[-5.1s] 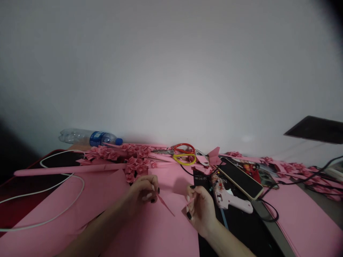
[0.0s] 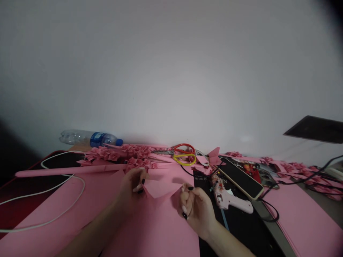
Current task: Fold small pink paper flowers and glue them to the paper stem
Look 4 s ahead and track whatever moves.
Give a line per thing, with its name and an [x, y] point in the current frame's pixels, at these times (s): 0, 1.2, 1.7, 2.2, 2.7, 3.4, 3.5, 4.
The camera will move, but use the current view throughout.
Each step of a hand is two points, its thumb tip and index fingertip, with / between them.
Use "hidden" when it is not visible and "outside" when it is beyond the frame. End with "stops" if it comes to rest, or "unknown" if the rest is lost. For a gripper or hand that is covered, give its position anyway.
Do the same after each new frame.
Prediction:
small pink paper square: [162, 194] [172, 199] [176, 198] [171, 191] [167, 189] [170, 180] [169, 178] [169, 181]
left hand: [146, 169]/[140, 182] [160, 178]/[159, 177] [169, 197]/[172, 191] [164, 189]/[154, 196] [167, 188]/[163, 190] [158, 176]/[160, 179] [159, 174]/[160, 180] [160, 174]/[159, 190]
right hand: [188, 189]/[185, 191] [189, 187]/[189, 192] [189, 186]/[185, 191] [177, 194]/[179, 194] [177, 189]/[175, 193] [183, 189]/[181, 184] [181, 187]/[179, 187] [176, 190]/[169, 199]

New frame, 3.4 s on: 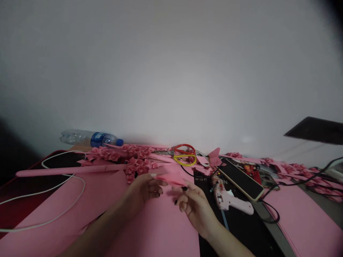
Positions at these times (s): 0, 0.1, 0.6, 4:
small pink paper square: [170, 180] [170, 178] [169, 182] [174, 189]
left hand: [158, 176]/[160, 179] [160, 174]/[160, 180] [160, 174]/[159, 190] [165, 190]/[166, 183]
right hand: [183, 189]/[181, 185] [181, 187]/[179, 187] [177, 190]/[169, 199] [177, 194]/[171, 203]

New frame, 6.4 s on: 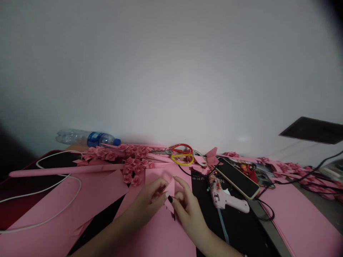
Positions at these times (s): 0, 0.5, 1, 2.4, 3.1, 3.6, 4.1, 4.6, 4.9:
small pink paper square: [170, 193] [169, 191] [166, 190] [166, 193] [164, 198] [169, 225] [171, 226] [168, 217] [168, 218]
left hand: [169, 192]/[168, 197] [169, 193]/[172, 178] [168, 192]/[171, 188] [168, 186]/[163, 197] [171, 198]/[164, 205] [171, 226]/[169, 236] [172, 223]/[168, 243] [172, 224]/[174, 231] [172, 224]/[174, 238]
right hand: [172, 197]/[170, 177] [173, 193]/[174, 178] [175, 192]/[175, 192] [172, 190]/[175, 193] [171, 192]/[172, 211] [166, 208]/[176, 222] [165, 208]/[176, 218] [167, 200]/[178, 215] [166, 202]/[179, 216]

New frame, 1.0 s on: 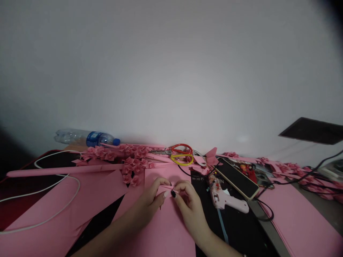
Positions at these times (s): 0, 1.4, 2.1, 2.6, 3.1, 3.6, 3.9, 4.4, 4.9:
small pink paper square: [166, 191] [166, 193] [164, 198] [169, 225] [171, 227] [168, 217] [168, 219] [166, 203] [167, 196]
left hand: [167, 192]/[171, 188] [168, 186]/[163, 198] [170, 198]/[163, 205] [170, 227]/[169, 237] [172, 223]/[168, 244] [172, 225]/[174, 232] [171, 224]/[173, 239] [170, 199]/[169, 218] [171, 197]/[165, 209]
right hand: [175, 192]/[174, 193] [172, 190]/[175, 193] [170, 193]/[172, 211] [165, 209]/[175, 222] [165, 208]/[175, 219] [167, 201]/[178, 215] [166, 203]/[178, 216] [167, 198]/[172, 215] [170, 193]/[175, 212]

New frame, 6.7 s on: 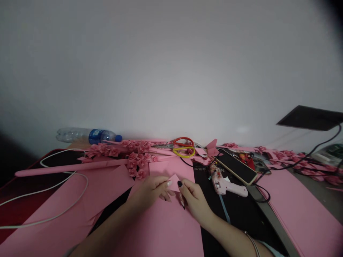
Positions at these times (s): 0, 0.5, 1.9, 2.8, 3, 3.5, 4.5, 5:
small pink paper square: [174, 183] [172, 187] [171, 186] [174, 194] [174, 195] [174, 195] [172, 191] [171, 190]
left hand: [174, 182]/[171, 193] [175, 189]/[170, 194] [175, 185]/[174, 183] [177, 193]/[174, 186] [176, 196]/[174, 186] [176, 198]/[174, 187] [176, 193]/[172, 186] [171, 183]/[165, 190]
right hand: [177, 182]/[182, 199] [179, 182]/[179, 200] [171, 191]/[174, 193] [174, 184]/[181, 191] [175, 186]/[182, 192] [173, 185]/[182, 191] [174, 185]/[179, 196] [170, 188]/[177, 197]

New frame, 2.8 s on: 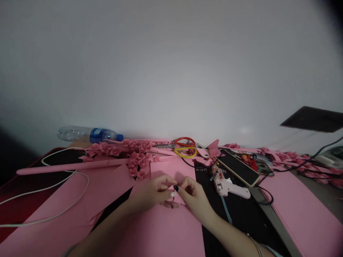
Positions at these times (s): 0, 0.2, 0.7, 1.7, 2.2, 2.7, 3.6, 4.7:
small pink paper square: [176, 196] [176, 196] [176, 197] [174, 192] [173, 192] [171, 194] [173, 177] [174, 183]
left hand: [179, 194]/[176, 187] [178, 198]/[176, 187] [178, 200]/[176, 188] [178, 194]/[174, 187] [173, 184]/[167, 191] [175, 182]/[165, 190] [172, 175]/[164, 180] [176, 184]/[166, 183]
right hand: [176, 185]/[183, 193] [177, 187]/[184, 193] [175, 186]/[184, 192] [176, 186]/[181, 197] [172, 189]/[179, 199] [173, 191]/[176, 197] [176, 184]/[181, 188] [181, 180]/[184, 180]

